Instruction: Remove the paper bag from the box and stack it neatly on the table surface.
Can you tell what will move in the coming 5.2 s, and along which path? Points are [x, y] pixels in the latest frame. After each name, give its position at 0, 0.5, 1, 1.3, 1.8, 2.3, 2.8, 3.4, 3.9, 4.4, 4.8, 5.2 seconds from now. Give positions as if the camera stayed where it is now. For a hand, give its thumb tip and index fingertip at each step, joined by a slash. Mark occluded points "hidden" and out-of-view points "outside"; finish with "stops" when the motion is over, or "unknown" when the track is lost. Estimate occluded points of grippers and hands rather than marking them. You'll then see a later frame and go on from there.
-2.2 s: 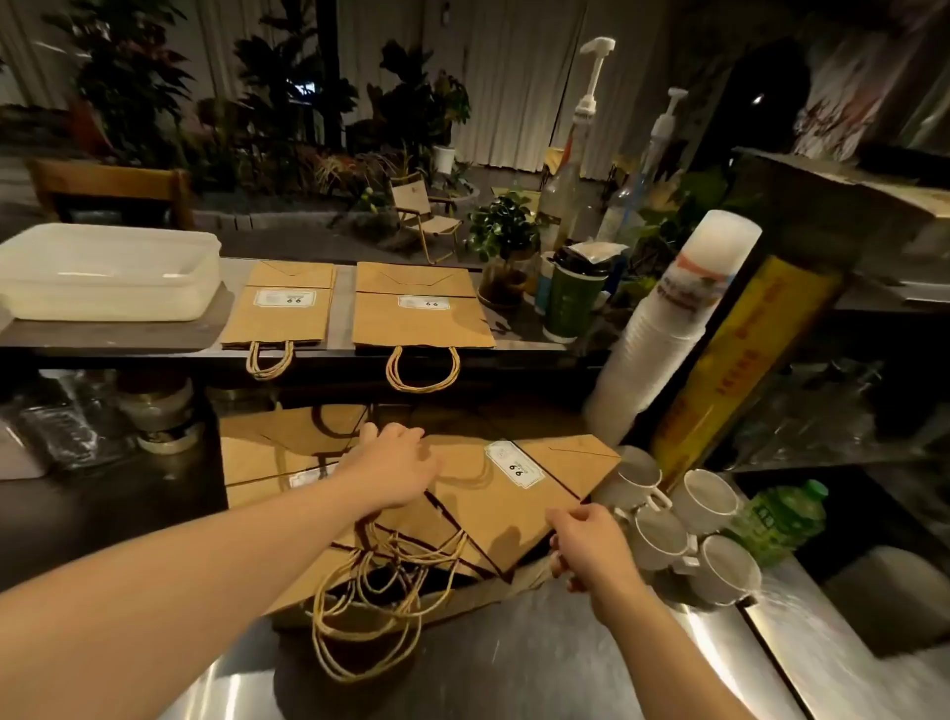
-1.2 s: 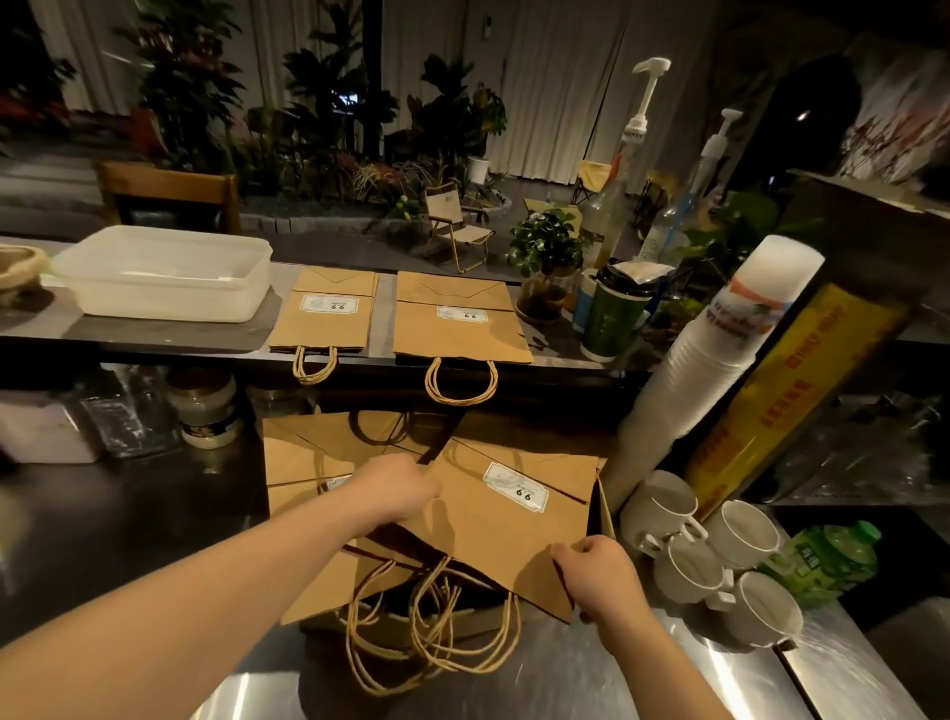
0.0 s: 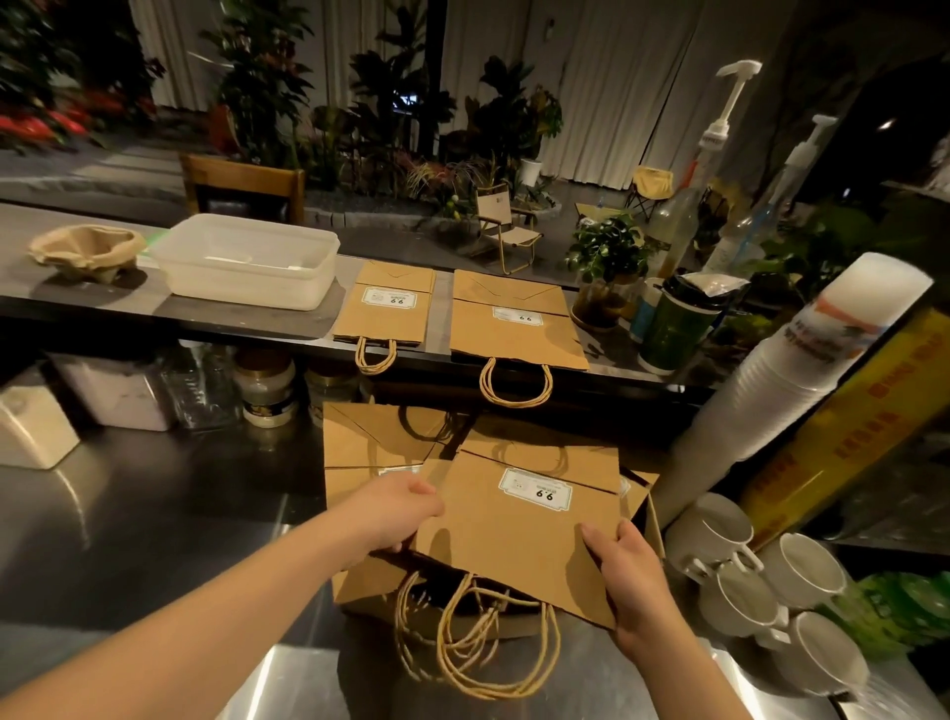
stack of wide brown paper bags: [522, 515] [510, 513] [502, 510] [494, 509] [484, 504] [473, 499] [463, 499] [451, 509] [449, 519] [443, 533] [438, 550] [434, 493]
left hand: [441, 497]/[439, 488] [438, 475]/[415, 454] [446, 493]/[438, 474] [437, 490]/[430, 465] [418, 483]/[413, 465] [360, 479]/[349, 473] [353, 462]/[346, 456] [364, 445]/[384, 463] [379, 454]/[381, 457] [385, 477]/[387, 477] [386, 495]/[386, 488] [383, 447]/[375, 430]
right hand: [583, 524]/[587, 520] [566, 514]/[578, 522] [556, 520]/[562, 543] [549, 512]/[559, 526] [541, 500]/[543, 502] [532, 495]/[533, 491] [521, 490]/[523, 487] [514, 501]/[512, 489] [505, 509]/[516, 487] [501, 519]/[502, 508] [503, 526]/[496, 497] [510, 510]/[510, 481]

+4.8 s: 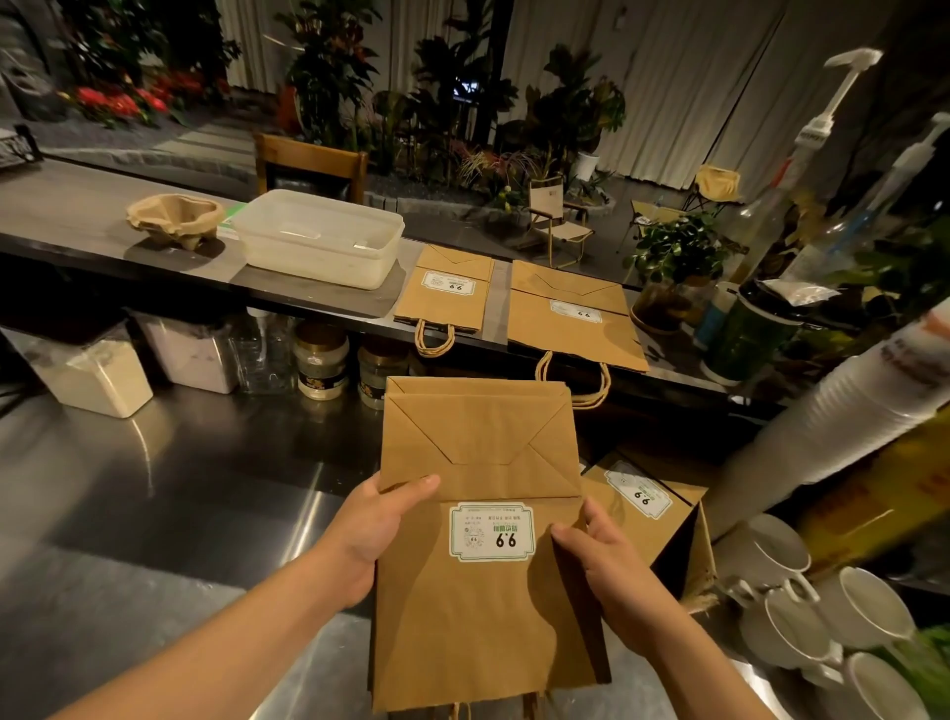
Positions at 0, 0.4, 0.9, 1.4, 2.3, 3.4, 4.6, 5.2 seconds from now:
stack of wide brown paper bags: [487, 537] [490, 481] [528, 499] [515, 502] [522, 482] [573, 333] [574, 308] [582, 305]
left hand: [441, 477]/[439, 470] [446, 430]/[435, 412] [443, 351]/[447, 374] [465, 440]/[455, 413] [482, 418]/[473, 396] [469, 257]/[519, 288] [537, 291]/[526, 297] [529, 352]/[513, 333]
right hand: [553, 522]/[547, 492] [565, 507]/[564, 478] [617, 490]/[604, 456] [616, 483]/[623, 455] [636, 458]/[645, 428] [639, 359]/[629, 355] [622, 326]/[640, 325] [639, 380]/[644, 342]

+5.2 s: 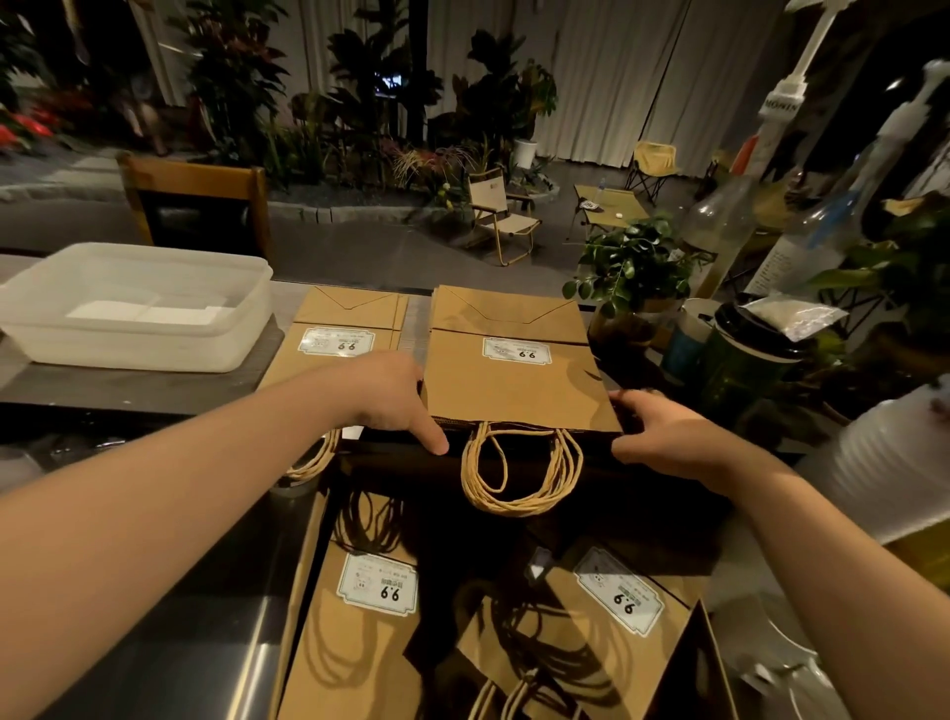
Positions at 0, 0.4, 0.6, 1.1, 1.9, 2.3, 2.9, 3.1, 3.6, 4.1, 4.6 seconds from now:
stack of narrow brown paper bags: [591, 621] [591, 621] [591, 621] [591, 621] [591, 621] [591, 621] [591, 621] [591, 621] [591, 621] [590, 623] [554, 626]
left hand: [449, 441]/[426, 413] [456, 435]/[413, 417] [456, 435]/[413, 417] [454, 431]/[423, 418] [457, 442]/[414, 429] [460, 424]/[410, 427] [463, 423]/[431, 389] [450, 440]/[416, 371] [453, 553]/[459, 544] [521, 591]/[496, 540] [514, 605]/[498, 583]
right hand: [602, 451]/[604, 390] [587, 441]/[601, 386] [588, 441]/[599, 388] [594, 438]/[604, 390] [591, 447]/[599, 409] [595, 433]/[600, 404] [600, 451]/[611, 403] [627, 451]/[639, 407] [659, 567]/[656, 555] [615, 630]/[686, 591] [588, 654]/[631, 586]

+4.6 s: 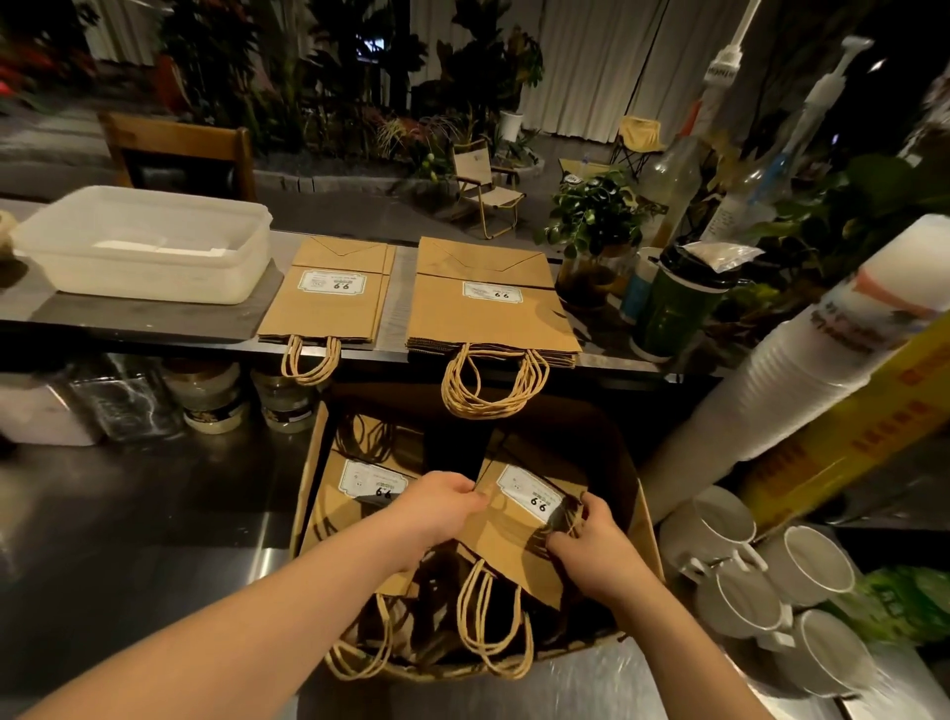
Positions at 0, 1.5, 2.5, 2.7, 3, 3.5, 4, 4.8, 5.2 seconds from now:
stack of narrow brown paper bags: [521, 515] [421, 516] [385, 528] [391, 538] [422, 576] [445, 600] [441, 593] [403, 505] [368, 419]
left hand: [487, 492]/[475, 482] [376, 494]/[367, 498] [355, 487]/[356, 470] [365, 505]/[361, 480] [318, 433]/[291, 427] [398, 508]/[383, 473] [385, 474]/[380, 474] [325, 391]/[322, 387] [321, 353]/[325, 340]
right hand: [547, 531]/[586, 485] [456, 517]/[468, 494] [416, 516]/[434, 485] [421, 516]/[429, 502] [446, 534]/[436, 527] [463, 544]/[445, 529] [460, 540]/[444, 530] [443, 465]/[427, 443] [403, 398]/[392, 385]

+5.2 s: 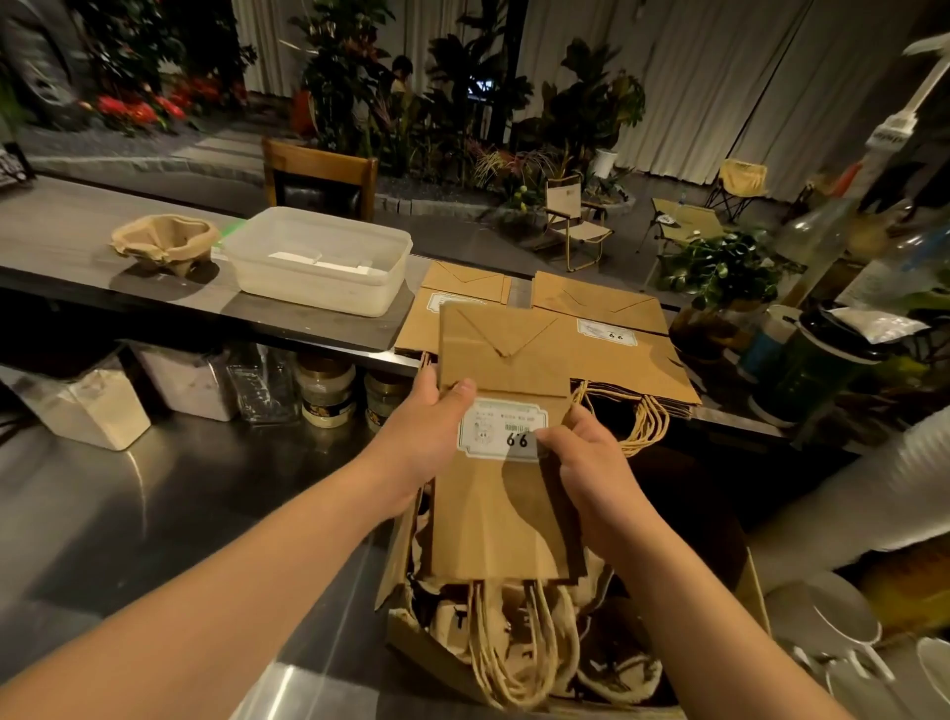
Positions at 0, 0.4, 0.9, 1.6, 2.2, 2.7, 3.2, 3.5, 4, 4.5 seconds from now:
stack of narrow brown paper bags: [505, 442] [480, 348] [467, 291] [456, 303] [456, 301] [454, 302] [455, 302] [456, 302] [458, 303] [458, 309]
left hand: [467, 375]/[465, 362] [441, 349]/[447, 333] [419, 310]/[426, 310] [411, 322]/[413, 329] [400, 320]/[405, 331] [413, 341]/[414, 339] [391, 315]/[403, 310] [411, 311]/[407, 337] [396, 320]/[401, 313] [423, 285]/[421, 282]
right hand: [534, 427]/[524, 413] [518, 342]/[519, 342] [492, 315]/[490, 301] [488, 321]/[486, 325] [486, 326]/[487, 331] [470, 355]/[498, 363] [503, 330]/[501, 309] [485, 299]/[490, 312] [483, 298]/[488, 305] [520, 294]/[518, 286]

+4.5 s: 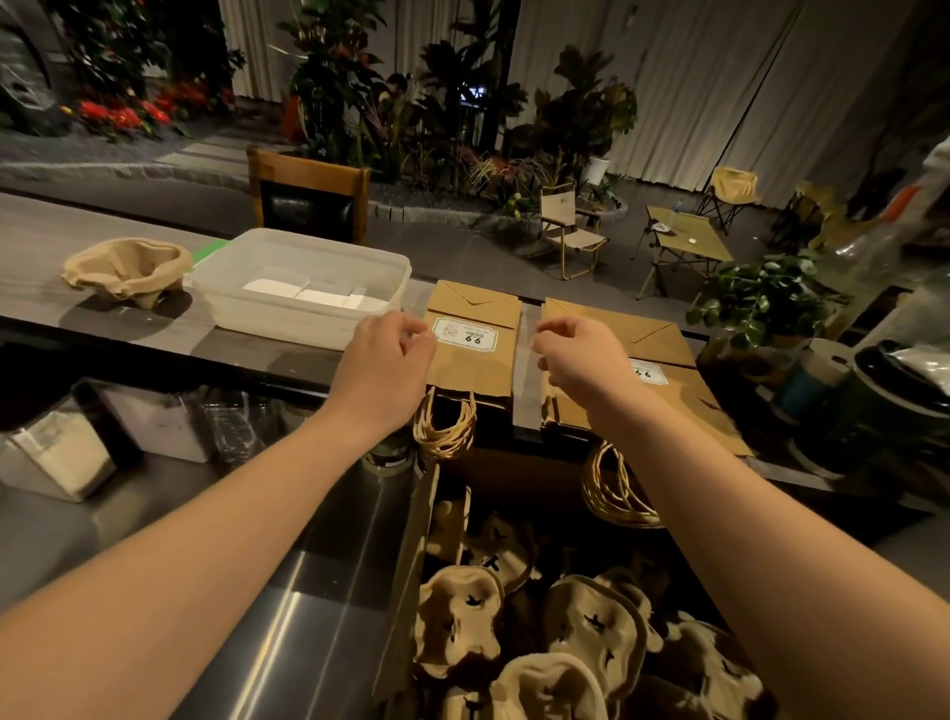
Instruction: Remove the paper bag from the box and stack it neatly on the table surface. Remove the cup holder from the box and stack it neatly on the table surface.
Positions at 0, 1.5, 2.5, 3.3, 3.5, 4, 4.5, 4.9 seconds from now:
brown pulp cup holder: [546, 690] [546, 690] [549, 715] [520, 683] [522, 653] [516, 626] [501, 646] [492, 656]
brown pulp cup holder: [595, 629] [595, 629] [595, 620] [608, 629] [622, 629] [613, 652] [565, 630] [555, 640]
left hand: [428, 325]/[424, 319] [606, 397]/[576, 374] [536, 680]/[543, 645] [513, 649]/[516, 653] [500, 630]/[500, 620] [522, 635]/[494, 599] [516, 609]/[531, 626] [512, 620]/[549, 639]
right hand: [539, 334]/[535, 322] [736, 443]/[758, 435] [589, 646]/[672, 626] [634, 642]/[631, 644] [669, 623]/[668, 630] [624, 652]/[620, 626] [545, 709]/[522, 660] [527, 704]/[516, 660]

